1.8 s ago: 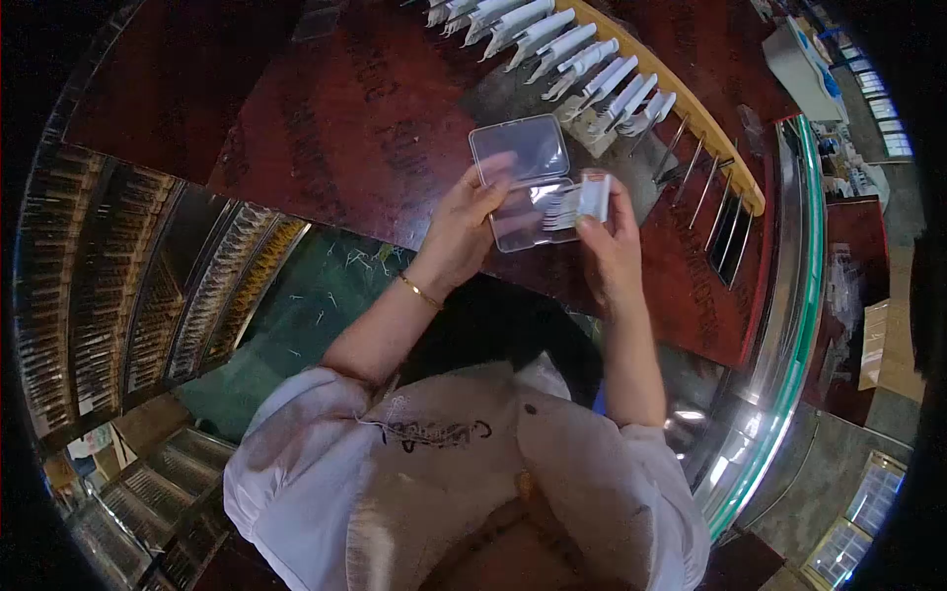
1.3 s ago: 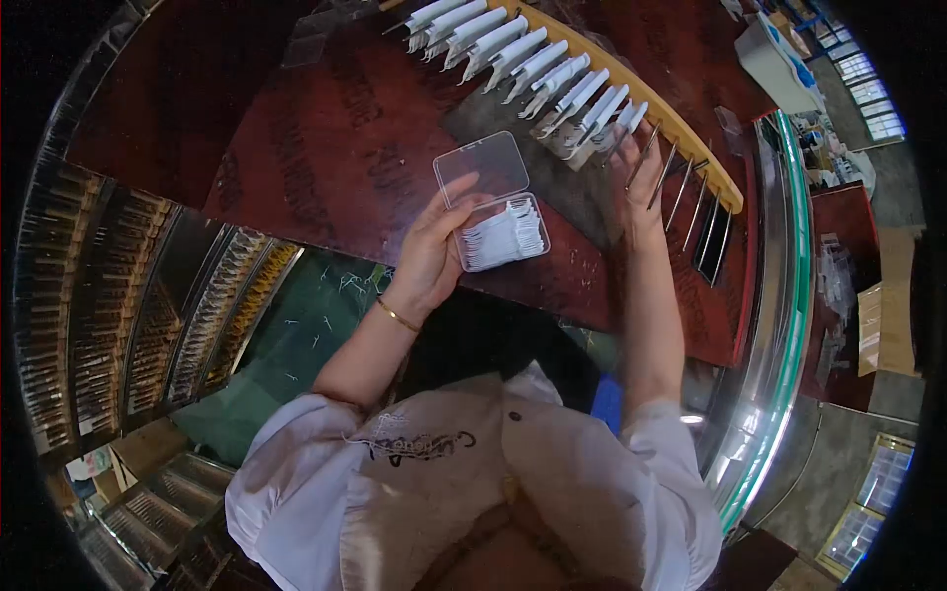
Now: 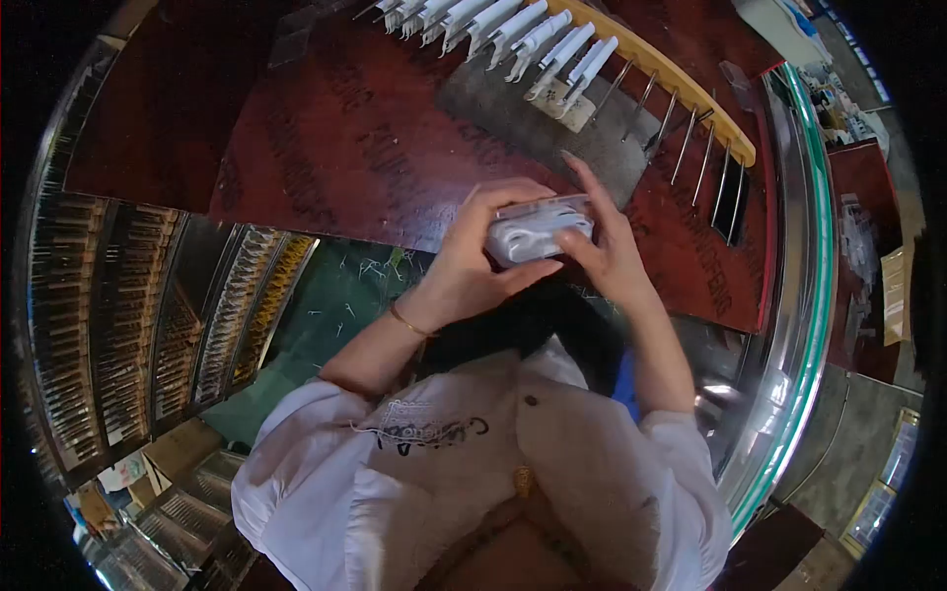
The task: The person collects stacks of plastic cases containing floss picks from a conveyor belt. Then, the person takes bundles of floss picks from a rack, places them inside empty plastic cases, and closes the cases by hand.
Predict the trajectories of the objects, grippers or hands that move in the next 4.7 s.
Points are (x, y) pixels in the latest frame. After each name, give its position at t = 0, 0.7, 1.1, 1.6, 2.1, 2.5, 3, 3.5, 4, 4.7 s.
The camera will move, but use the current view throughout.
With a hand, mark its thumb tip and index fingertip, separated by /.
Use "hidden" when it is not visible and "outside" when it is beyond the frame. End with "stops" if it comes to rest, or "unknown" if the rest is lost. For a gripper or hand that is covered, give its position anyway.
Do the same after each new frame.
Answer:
clear hinged plastic case: (539, 229) (551, 231) (564, 233) (568, 241) (724, 326) hidden hidden hidden hidden hidden
clear hinged plastic case: hidden hidden hidden hidden hidden hidden hidden hidden (300, 59) (505, 163)
bundle of white floss picks: (536, 236) (570, 237) (584, 241) (591, 251) (742, 336) hidden hidden hidden hidden hidden
bundle of white floss picks: hidden hidden hidden hidden hidden hidden hidden (614, 85) (606, 88) (519, 190)
left hand: (540, 252)/(525, 195) (559, 253)/(543, 215) (569, 255)/(560, 218) (571, 265)/(559, 227) (359, 67)/(348, 46) outside outside outside (277, 71)/(271, 64) (466, 157)/(493, 144)
right hand: (545, 238)/(569, 164) (588, 231)/(581, 229) (591, 238)/(585, 232) (599, 245)/(595, 231) (740, 340)/(747, 323) (769, 451)/(777, 457) (618, 140)/(651, 120) (598, 93)/(627, 83) (585, 101)/(610, 69) (540, 203)/(551, 139)

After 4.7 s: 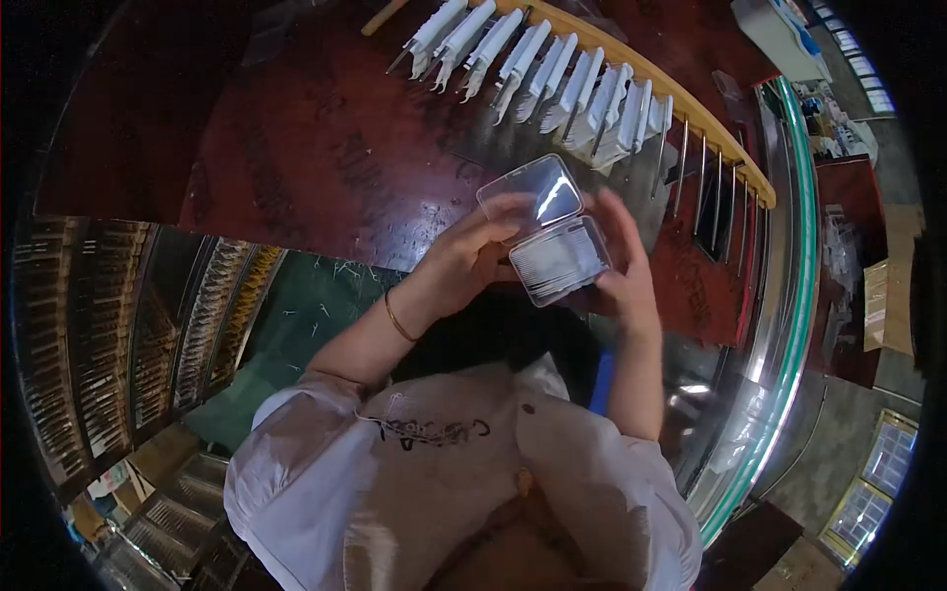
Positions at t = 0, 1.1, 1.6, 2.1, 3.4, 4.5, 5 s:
clear hinged plastic case: (546, 229) (538, 236) (568, 275) (569, 282) hidden hidden hidden
clear hinged plastic case: hidden hidden hidden hidden hidden (471, 192) (506, 197)
bundle of white floss picks: (657, 117) (541, 268) (563, 275) (565, 280) hidden hidden hidden
bundle of white floss picks: hidden hidden hidden hidden (629, 143) (604, 210) (516, 233)
left hand: (508, 223)/(531, 204) (500, 223)/(522, 205) (561, 300)/(560, 258) (528, 271)/(565, 246) outside (433, 183)/(445, 173) (465, 194)/(489, 174)
right hand: (583, 279)/(588, 201) (544, 312)/(575, 216) (602, 277)/(600, 224) (592, 283)/(593, 253) (640, 193)/(654, 174) (598, 236)/(607, 178) (619, 165)/(646, 137)

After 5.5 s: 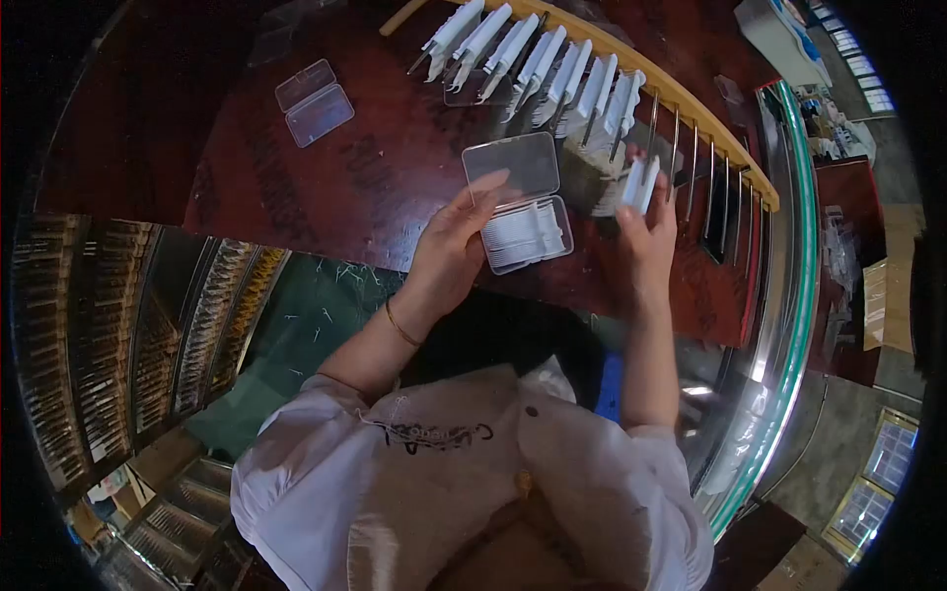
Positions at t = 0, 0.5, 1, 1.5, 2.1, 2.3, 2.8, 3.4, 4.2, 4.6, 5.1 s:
clear hinged plastic case: (519, 202) (531, 223) (556, 264) (577, 287) (758, 407) hidden hidden hidden hidden hidden hidden
clear hinged plastic case: (314, 103) (314, 103) (314, 103) (314, 103) (332, 106) (380, 153) (365, 163) (489, 201) (470, 207) (469, 212) (479, 222)
bundle of white floss picks: (633, 186) (541, 256) (561, 270) (592, 293) (759, 407) hidden hidden hidden hidden hidden hidden
bundle of white floss picks: hidden hidden hidden hidden hidden hidden (604, 131) (534, 215) (484, 240) (481, 241) hidden
bundle of white floss picks: hidden hidden hidden hidden hidden hidden (623, 90) (623, 90) (619, 109) (586, 199) (495, 253)
left hand: (483, 199)/(502, 178) (493, 215)/(512, 193) (553, 287)/(548, 247) (558, 300)/(584, 280) (352, 116)/(331, 95) (358, 133)/(353, 114) (328, 171)/(319, 165) (457, 197)/(468, 173) (440, 203)/(451, 180) (443, 209)/(457, 186) (441, 215)/(459, 191)
right hand: (610, 204)/(632, 164) (541, 292)/(566, 204) (586, 262)/(589, 219) (597, 269)/(591, 255) (771, 410)/(776, 412) (754, 290)/(763, 282) (597, 142)/(613, 113) (533, 243)/(542, 181) (608, 122)/(624, 96) (555, 218)/(592, 165) (502, 295)/(509, 203)

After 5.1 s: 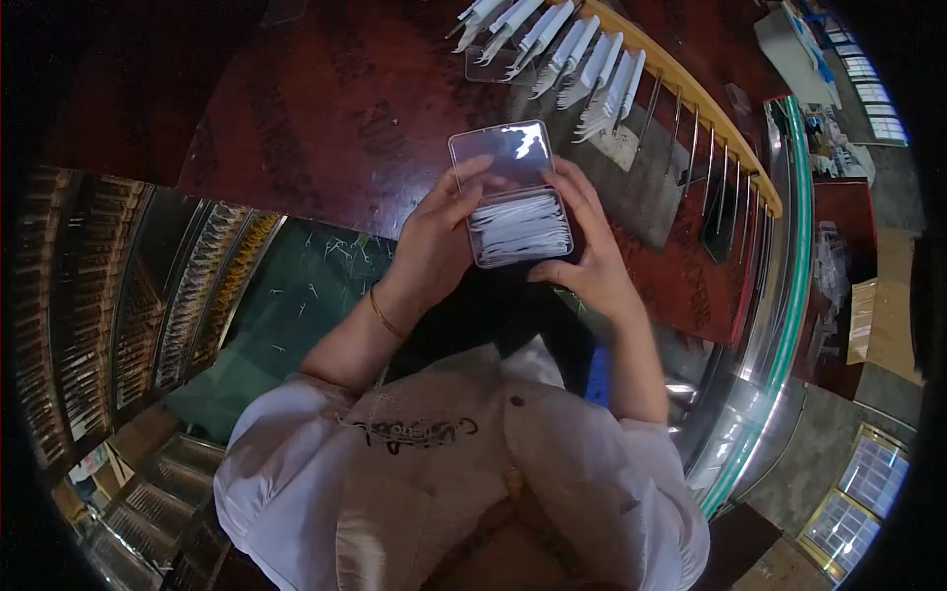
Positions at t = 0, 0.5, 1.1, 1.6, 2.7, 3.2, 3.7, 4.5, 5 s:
clear hinged plastic case: (512, 195) (558, 241) (662, 288) (733, 433) hidden hidden hidden hidden hidden
clear hinged plastic case: (493, 64) (493, 64) hidden hidden (397, 155) (396, 134) (470, 163) (476, 175) (482, 191)
clear hinged plastic case: hidden hidden hidden hidden (410, 82) (441, 38) stops
bundle of white floss picks: (521, 229) (544, 236) (600, 264) (730, 433) hidden hidden hidden hidden hidden
bundle of white floss picks: hidden hidden hidden hidden (611, 104) (594, 134) (492, 196) (479, 209) hidden
bundle of white floss picks: hidden hidden hidden hidden (628, 66) (628, 66) (628, 66) (556, 190) (493, 225)
left hand: (471, 185)/(488, 164) (543, 260)/(530, 212) (493, 178)/(543, 145) (449, 59)/(455, 51) (380, 129)/(382, 92) (364, 155)/(362, 131) (437, 162)/(452, 145) (437, 168)/(461, 149) (443, 177)/(449, 150)
right hand: (523, 272)/(540, 181) (568, 232)/(568, 195) (627, 264)/(625, 242) (739, 442)/(742, 441) (597, 108)/(612, 82) (579, 145)/(594, 113) (505, 218)/(525, 145) (526, 222)/(565, 163) (498, 268)/(517, 171)

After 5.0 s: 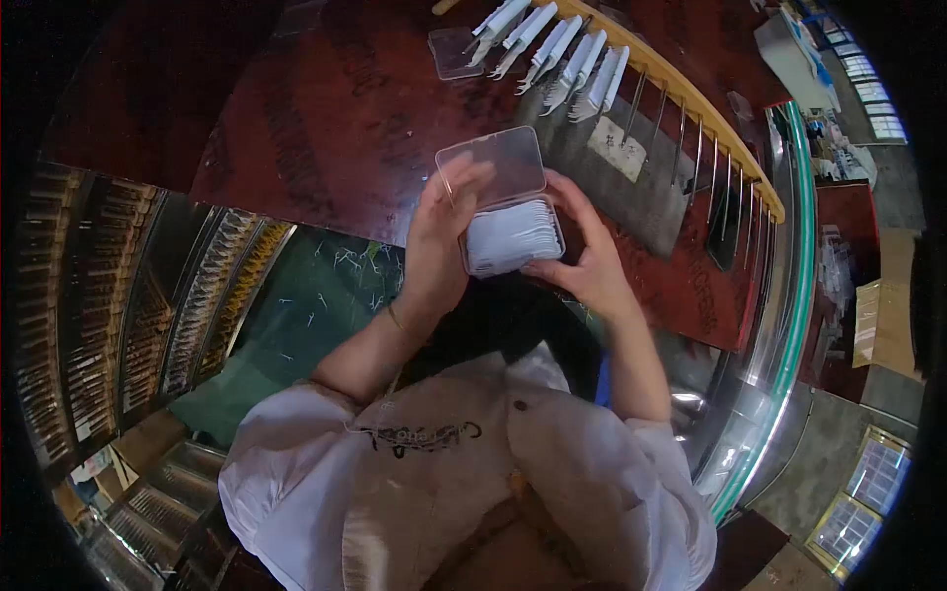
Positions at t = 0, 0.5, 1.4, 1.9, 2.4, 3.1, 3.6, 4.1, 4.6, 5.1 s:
clear hinged plastic case: (502, 204) (535, 226) (742, 478) hidden hidden hidden hidden hidden hidden hidden
clear hinged plastic case: (457, 53) (457, 53) (450, 103) (446, 136) (420, 198) (459, 158) (462, 165) (481, 186) (518, 217) (654, 263)
bundle of white floss picks: (512, 236) (535, 229) (742, 478) hidden hidden hidden hidden hidden hidden hidden
bundle of white floss picks: hidden hidden hidden (589, 93) (590, 102) (483, 199) (485, 200) hidden hidden hidden
bundle of white floss picks: hidden hidden hidden (612, 61) (612, 61) (612, 61) (551, 176) (499, 223) (518, 219) (635, 256)
left hand: (463, 190)/(468, 164) (531, 249)/(509, 209) (466, 76)/(461, 41) (448, 161)/(451, 118) (411, 225)/(406, 195) (429, 161)/(448, 143) (435, 166)/(458, 145) (444, 172)/(453, 143) (513, 241)/(497, 202) (459, 86)/(483, 57)
right hand: (516, 278)/(534, 185) (570, 228)/(563, 213) (749, 487)/(752, 486) (641, 180)/(670, 155) (576, 108)/(595, 83) (619, 108)/(627, 88) (520, 208)/(554, 140) (509, 258)/(522, 158) (548, 220)/(546, 198) (654, 264)/(655, 240)

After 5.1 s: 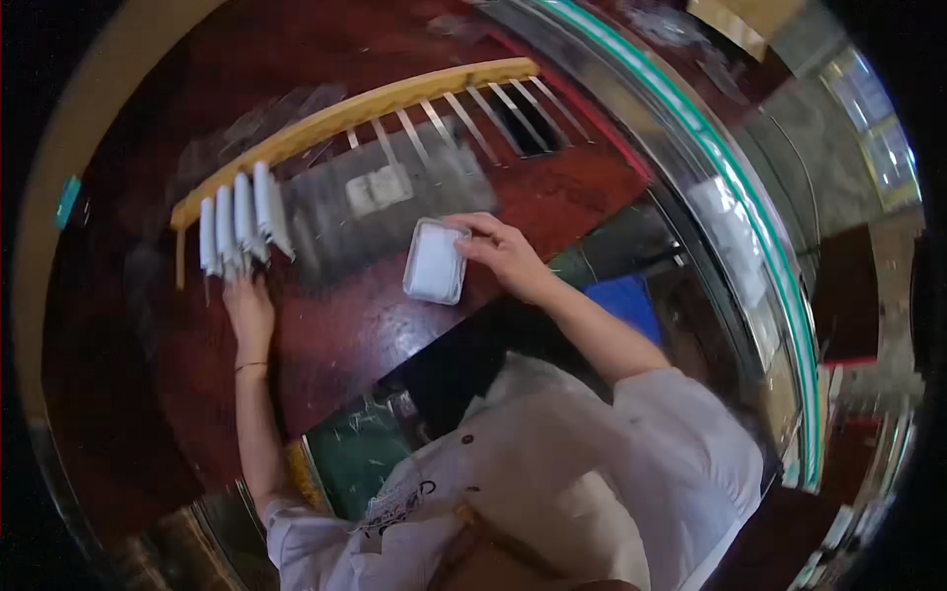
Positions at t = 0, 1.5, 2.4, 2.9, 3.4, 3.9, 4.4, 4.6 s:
clear hinged plastic case: hidden (277, 422) (268, 359) (276, 357) (288, 376) (311, 356) (385, 323) (421, 307)
bundle of white floss picks: hidden (251, 237) (291, 372) (291, 385) hidden hidden hidden hidden
bundle of white floss picks: (251, 185) (251, 185) (251, 185) (306, 370) (289, 380) (311, 359) (384, 324) (421, 309)
left hand: (253, 282)/(242, 251) (301, 454)/(284, 416) (254, 379)/(249, 355) (257, 380)/(255, 349) (277, 396)/(249, 381) (327, 367)/(294, 360) (394, 334)/(364, 310) (424, 317)/(405, 295)
right hand: (457, 247)/(444, 227) (251, 259)/(249, 215) (265, 189)/(262, 175) (327, 373)/(285, 359) (306, 380)/(270, 315) (322, 331)/(330, 317) (402, 306)/(401, 292) (444, 290)/(443, 285)

